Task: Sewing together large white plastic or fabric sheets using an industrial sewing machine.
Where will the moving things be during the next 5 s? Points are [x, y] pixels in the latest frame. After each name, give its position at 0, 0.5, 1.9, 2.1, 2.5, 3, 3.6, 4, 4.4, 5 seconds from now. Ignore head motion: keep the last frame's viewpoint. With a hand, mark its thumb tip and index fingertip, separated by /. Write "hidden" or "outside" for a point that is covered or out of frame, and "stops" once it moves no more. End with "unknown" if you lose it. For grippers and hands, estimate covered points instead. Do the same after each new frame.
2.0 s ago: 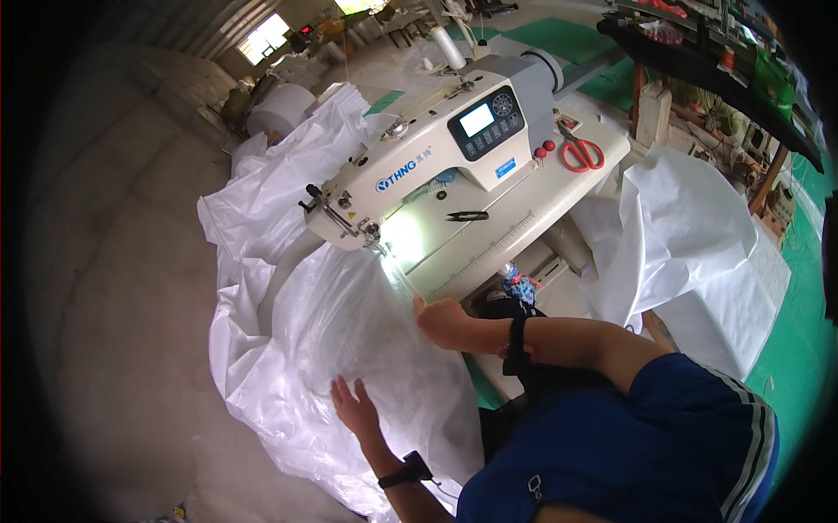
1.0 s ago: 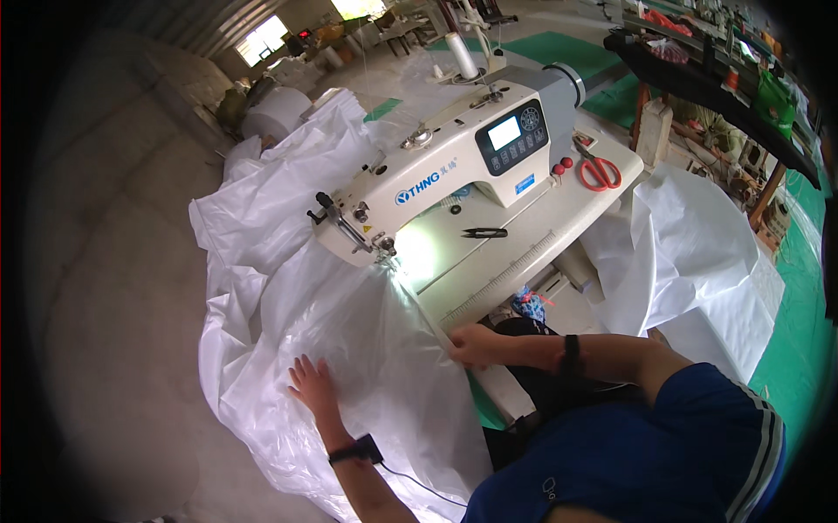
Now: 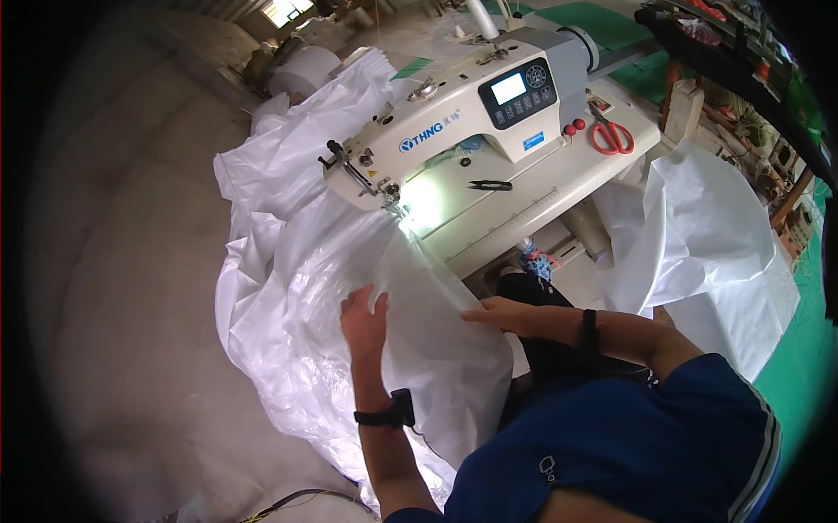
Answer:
large white plastic sheet: [360, 340] [355, 327] [350, 314] [351, 320] [369, 330] [371, 340] [377, 341] [380, 341] [389, 347] [362, 338]
left hand: [383, 296]/[369, 286] [467, 330]/[462, 330] [348, 292]/[336, 282] [343, 281]/[331, 274] [412, 323]/[394, 312] [424, 344]/[424, 349] [438, 343]/[443, 344] [488, 367]/[480, 365] [561, 373]/[556, 362] [402, 431]/[397, 423]
right hand: [465, 319]/[467, 323] [454, 305]/[456, 317] [417, 257]/[414, 233] [418, 251]/[420, 233] [510, 340]/[510, 343] [518, 340]/[514, 345] [519, 339]/[517, 347] [517, 333]/[517, 342] [515, 335]/[515, 344] [525, 368]/[501, 351]

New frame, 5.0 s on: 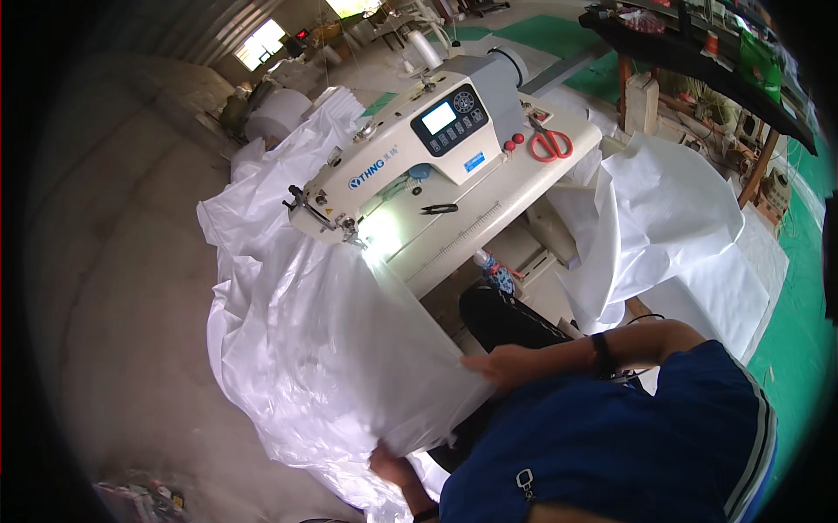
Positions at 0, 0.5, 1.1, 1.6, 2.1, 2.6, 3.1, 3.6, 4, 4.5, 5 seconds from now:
large white plastic sheet: [338, 360] [323, 347] [307, 334] [299, 334] [296, 338] [291, 326] [292, 324] [294, 328] [292, 328] [288, 317] [288, 312]
left hand: [387, 447]/[382, 440] [339, 427]/[310, 421] [323, 389]/[295, 366] [307, 348]/[290, 327] [294, 352]/[280, 340] [376, 281]/[369, 279] [392, 288]/[389, 285] [353, 300]/[337, 289] [350, 294]/[335, 283] [383, 293]/[382, 287] [371, 263]/[369, 255]
right hand: [489, 374]/[465, 360] [442, 353]/[426, 337] [411, 314]/[403, 298] [388, 277]/[390, 274] [387, 269]/[392, 267] [385, 268]/[389, 271] [393, 275]/[392, 268] [386, 284]/[391, 281] [387, 262]/[388, 264] [390, 262]/[381, 261] [381, 258]/[384, 253]

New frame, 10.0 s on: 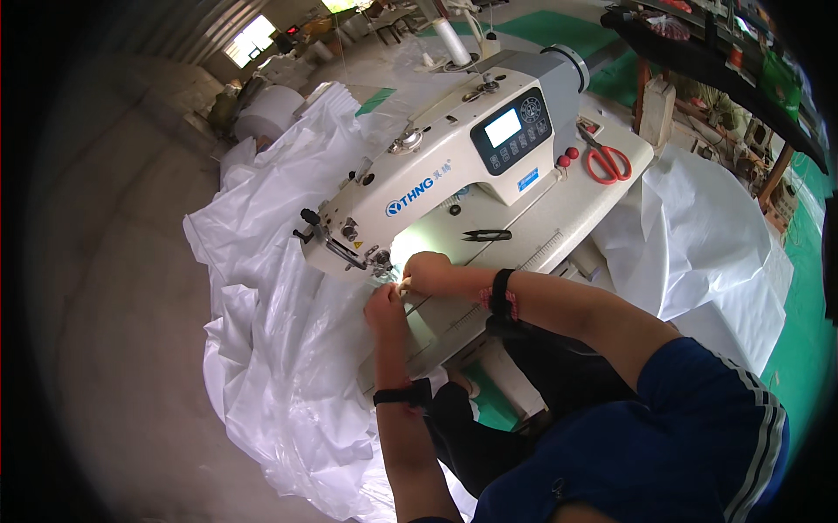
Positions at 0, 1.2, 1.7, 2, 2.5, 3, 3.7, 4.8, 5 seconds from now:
large white plastic sheet: [299, 370] [302, 376] [296, 380] [292, 381] [310, 424] [390, 400] [380, 325] hidden hidden
left hand: [393, 288]/[393, 286] [391, 302]/[393, 285] [388, 302]/[387, 288] [327, 370]/[325, 364] [459, 425]/[443, 418] [367, 484]/[351, 492] [350, 414]/[322, 410] [326, 381]/[310, 374] [330, 378]/[313, 370]
right hand: [407, 286]/[410, 285] [417, 289]/[411, 285] [417, 286]/[412, 283] [423, 286]/[413, 276] [431, 467]/[415, 461] [575, 391]/[559, 383] [483, 409]/[475, 401] [553, 382]/[558, 358] [556, 386]/[562, 358]

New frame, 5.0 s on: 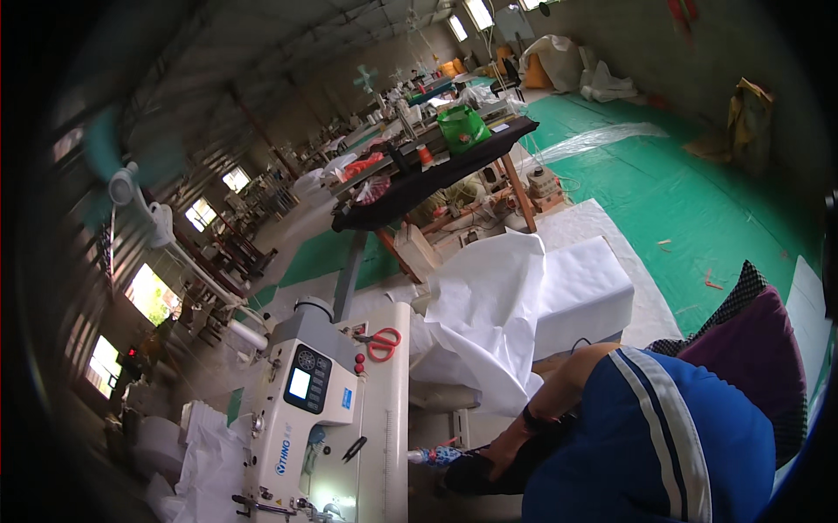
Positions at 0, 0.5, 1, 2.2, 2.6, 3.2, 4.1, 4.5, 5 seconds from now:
right hand: [494, 480]/[486, 464] [493, 479]/[485, 456] [490, 477]/[484, 456] outside outside outside outside outside/[370, 518] outside/[375, 520]

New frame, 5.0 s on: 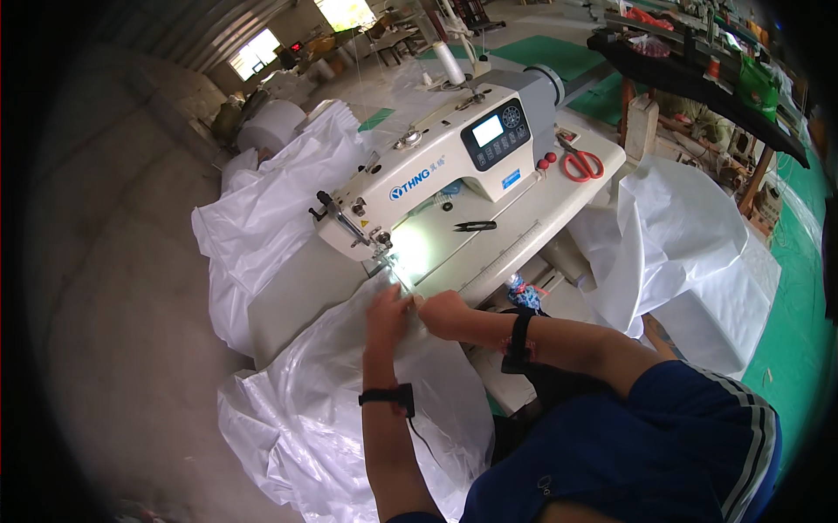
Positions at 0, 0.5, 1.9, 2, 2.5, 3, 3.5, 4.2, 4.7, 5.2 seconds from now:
large white plastic sheet: [347, 405] [348, 393] [372, 406] [370, 410] [369, 411] [363, 414] [362, 412] [355, 406] [357, 399] [349, 379]
left hand: [402, 305]/[408, 295] [361, 367]/[338, 360] [359, 333]/[359, 334] [418, 349]/[413, 356] [420, 386]/[415, 384] [432, 356]/[420, 356] [461, 361]/[453, 370] [405, 310]/[408, 295] [377, 380]/[367, 367] [338, 353]/[321, 344]
right hand: [432, 317]/[424, 301] [411, 303]/[413, 293] [464, 364]/[474, 360] [459, 368]/[469, 359] [462, 361]/[467, 359] [456, 349]/[457, 348] [439, 332]/[444, 331] [454, 339]/[438, 315] [456, 341]/[440, 313] [417, 306]/[420, 300]

